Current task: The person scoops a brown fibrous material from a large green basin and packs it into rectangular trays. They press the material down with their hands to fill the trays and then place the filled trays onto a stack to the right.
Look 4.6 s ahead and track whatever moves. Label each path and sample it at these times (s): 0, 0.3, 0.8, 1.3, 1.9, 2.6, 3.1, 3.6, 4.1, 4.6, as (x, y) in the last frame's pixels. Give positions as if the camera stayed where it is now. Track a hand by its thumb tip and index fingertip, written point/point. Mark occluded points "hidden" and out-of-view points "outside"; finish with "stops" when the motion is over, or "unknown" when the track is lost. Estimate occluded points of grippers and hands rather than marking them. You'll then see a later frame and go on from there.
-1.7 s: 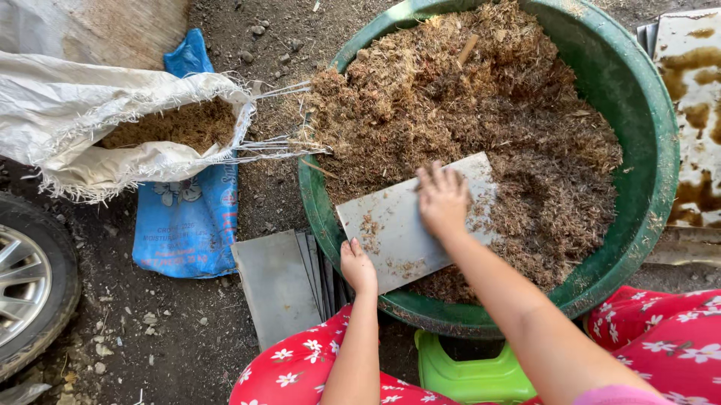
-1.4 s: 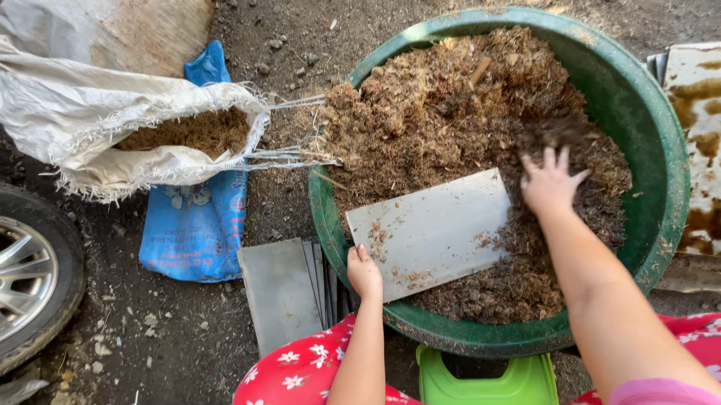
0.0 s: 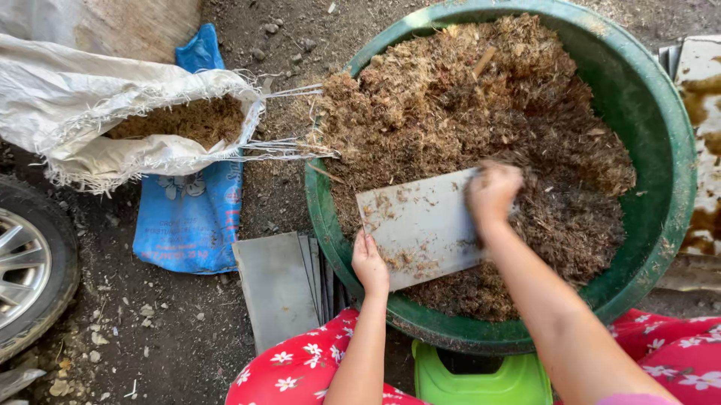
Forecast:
rectangular gray metal sheet: (428, 228) (439, 221) (436, 222) (446, 192) (412, 212) (408, 229) (409, 246) (428, 245) (440, 225) (444, 234)
left hand: (367, 234)/(363, 227) (363, 234)/(361, 228) (363, 228)/(360, 223) (358, 198)/(355, 185) (350, 200)/(346, 190) (332, 213)/(326, 195) (342, 244)/(331, 233) (370, 253)/(357, 241) (373, 210)/(371, 195) (399, 232)/(379, 212)
right hand: (483, 178)/(483, 170) (402, 251)/(397, 229) (531, 217)/(528, 187) (570, 161)/(588, 140) (416, 187)/(417, 153) (493, 195)/(500, 176) (405, 211)/(395, 194) (492, 180)/(496, 161) (401, 201)/(398, 179) (493, 182)/(495, 166)

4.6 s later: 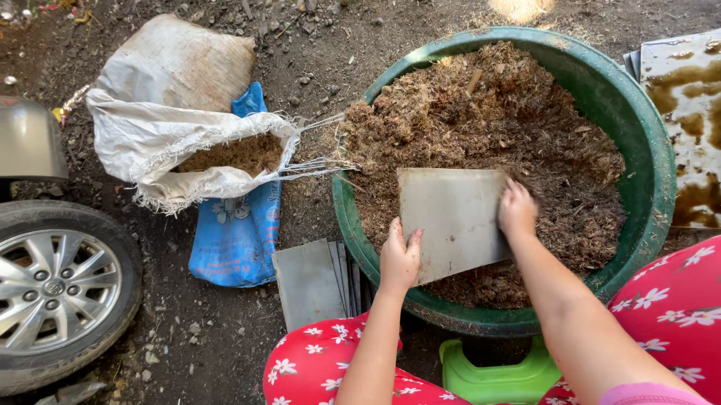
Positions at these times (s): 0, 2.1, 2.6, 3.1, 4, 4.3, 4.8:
rectangular gray metal sheet: (453, 220) (306, 307) (310, 288) stops
rectangular gray metal sheet: (687, 126) (687, 126) (687, 126) (687, 126) outside (625, 138) (473, 179)
left hand: (417, 230)/(399, 216) (302, 353)/(307, 349) (202, 256)/(174, 254) (293, 177)/(290, 169) (300, 175)/(292, 166) (348, 164)/(333, 149) (370, 158)/(364, 166)

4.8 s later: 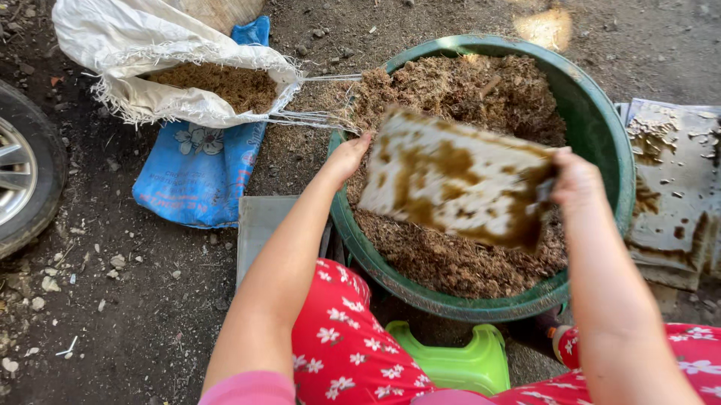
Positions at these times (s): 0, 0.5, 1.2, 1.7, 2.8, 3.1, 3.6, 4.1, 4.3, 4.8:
rectangular gray metal sheet: (456, 180) (336, 188) (324, 161) (416, 188) (440, 226) (445, 225) (450, 212) (441, 221) (437, 223) (447, 219)
left hand: (374, 129)/(362, 137) (279, 160)/(274, 159) (265, 138)/(260, 134) (359, 179)/(361, 175) (383, 237)/(380, 233) (385, 236)/(386, 233) (388, 231)/(391, 226) (385, 236)/(385, 235) (387, 238)/(386, 240) (389, 242)/(398, 257)
right hand: (557, 142)/(552, 142) (420, 159)/(425, 133) (433, 233)/(430, 199) (489, 214)/(497, 196) (497, 193)/(515, 181) (505, 208)/(521, 191) (401, 248)/(405, 222) (487, 181)/(514, 168) (465, 190)/(487, 175) (439, 196)/(449, 178)

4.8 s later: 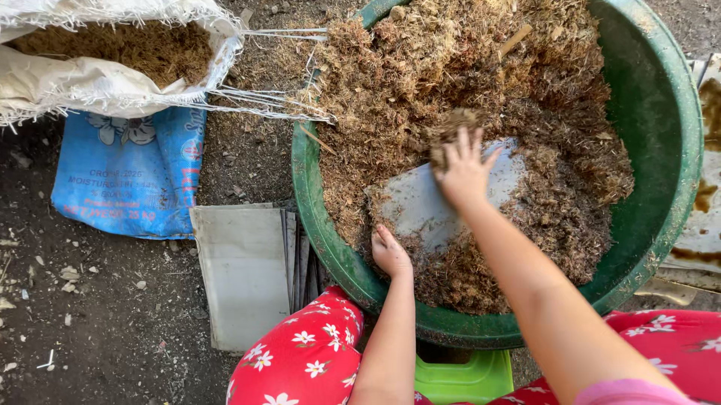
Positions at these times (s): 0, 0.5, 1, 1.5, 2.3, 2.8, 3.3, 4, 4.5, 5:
rectangular gray metal sheet: (445, 197) (455, 195) (463, 187) (456, 186) (454, 193) (462, 189) (466, 193) (480, 176) (490, 176) (484, 170)
left hand: (378, 224)/(389, 237) (380, 222)/(388, 230) (370, 214)/(379, 210) (375, 215)/(380, 207) (375, 217)/(379, 216) (367, 216)/(381, 214) (374, 214)/(397, 220) (390, 207)/(396, 202) (407, 201)/(407, 191) (388, 187)/(401, 179)
right hand: (435, 169)/(447, 144) (535, 161)/(546, 135) (544, 205)/(566, 178) (507, 189)/(502, 166) (508, 193)/(515, 164) (436, 238)/(430, 209) (473, 152)/(467, 146) (400, 185)/(386, 173) (573, 138)/(587, 123) (456, 173)/(482, 152)

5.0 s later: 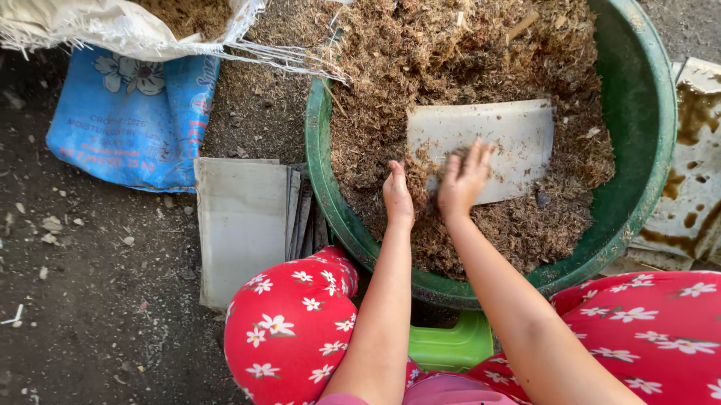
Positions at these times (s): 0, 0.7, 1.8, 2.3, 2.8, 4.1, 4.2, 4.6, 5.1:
rectangular gray metal sheet: (481, 152) (480, 146) (405, 132) (424, 163) (422, 160) (427, 206) (417, 204) (426, 163) (439, 148)
left hand: (390, 159)/(401, 158) (424, 143)/(418, 133) (363, 107)/(349, 91) (384, 128)/(361, 120) (384, 137)/(362, 121) (391, 224)/(378, 198) (387, 209)/(370, 187) (379, 138)/(371, 127) (371, 117)/(387, 102)
right hand: (455, 152)/(480, 135) (515, 184)/(554, 175) (454, 179)/(471, 159) (408, 167)/(418, 142) (402, 180)/(412, 164) (473, 134)/(480, 135) (440, 137)/(445, 134) (421, 103)/(434, 90) (398, 152)/(407, 132)

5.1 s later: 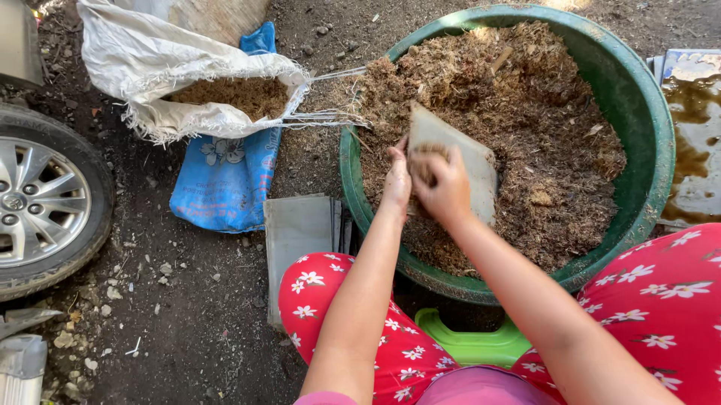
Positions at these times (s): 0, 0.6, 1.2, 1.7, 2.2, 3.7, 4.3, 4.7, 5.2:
rectangular gray metal sheet: (453, 166) (453, 172) (444, 177) (446, 162) (427, 165) (421, 193) (430, 195) (440, 203) (437, 194)
left hand: (390, 149)/(406, 139) (406, 147)/(418, 143) (392, 152)/(393, 156) (396, 145)/(394, 139) (384, 140)/(401, 141) (385, 168)/(372, 165) (395, 173)/(379, 160) (406, 193)/(391, 174) (398, 176)/(385, 162)
right hand: (413, 170)/(417, 153) (416, 212)/(421, 195) (433, 217)/(436, 204) (471, 222)/(484, 211) (432, 264)/(432, 220) (453, 198)/(452, 183) (425, 163)/(427, 154) (484, 182)/(493, 170) (489, 221)/(499, 215)

